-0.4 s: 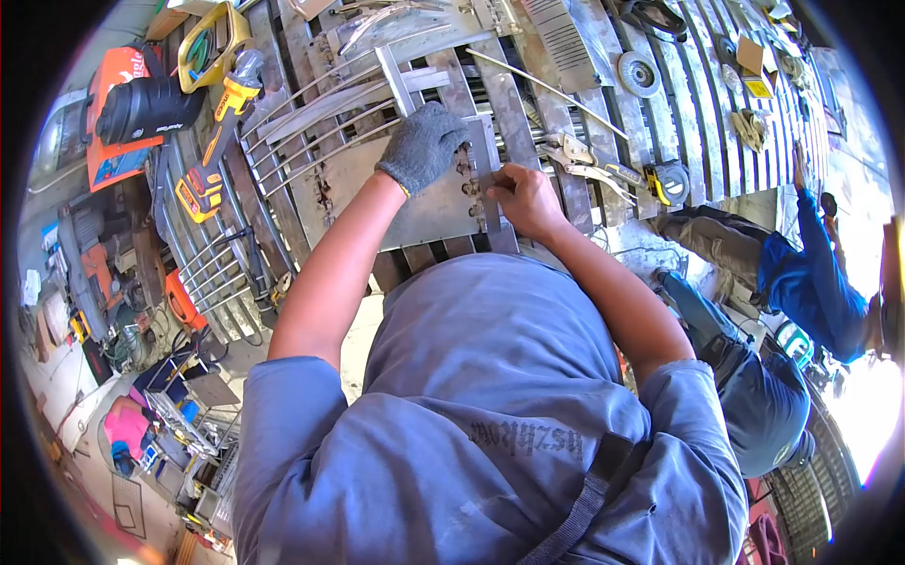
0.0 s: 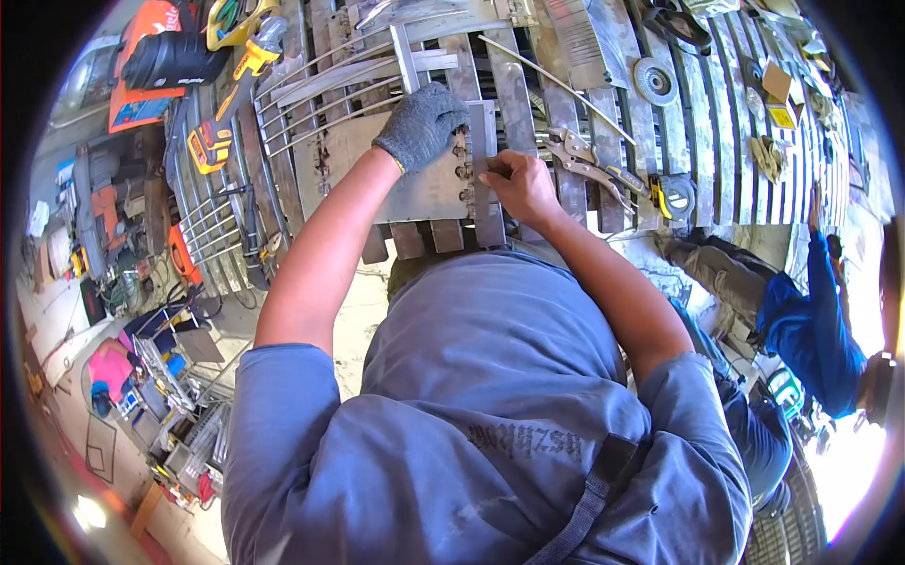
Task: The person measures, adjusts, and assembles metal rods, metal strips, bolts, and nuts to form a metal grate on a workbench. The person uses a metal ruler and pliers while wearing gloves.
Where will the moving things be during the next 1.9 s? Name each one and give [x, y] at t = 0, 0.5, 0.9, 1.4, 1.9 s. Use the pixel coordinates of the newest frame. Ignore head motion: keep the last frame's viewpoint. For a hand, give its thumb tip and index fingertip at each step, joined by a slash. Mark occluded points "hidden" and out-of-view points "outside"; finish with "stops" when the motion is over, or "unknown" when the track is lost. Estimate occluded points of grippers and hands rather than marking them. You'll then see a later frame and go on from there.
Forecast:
left hand: [457, 120]/[460, 116] [460, 115]/[459, 113] [463, 115]/[461, 114] [460, 102]/[456, 105] [463, 105]/[460, 103]
right hand: [484, 176]/[493, 172] [482, 175]/[491, 171] [485, 173]/[491, 167] [488, 147]/[495, 141] [487, 160]/[492, 156]

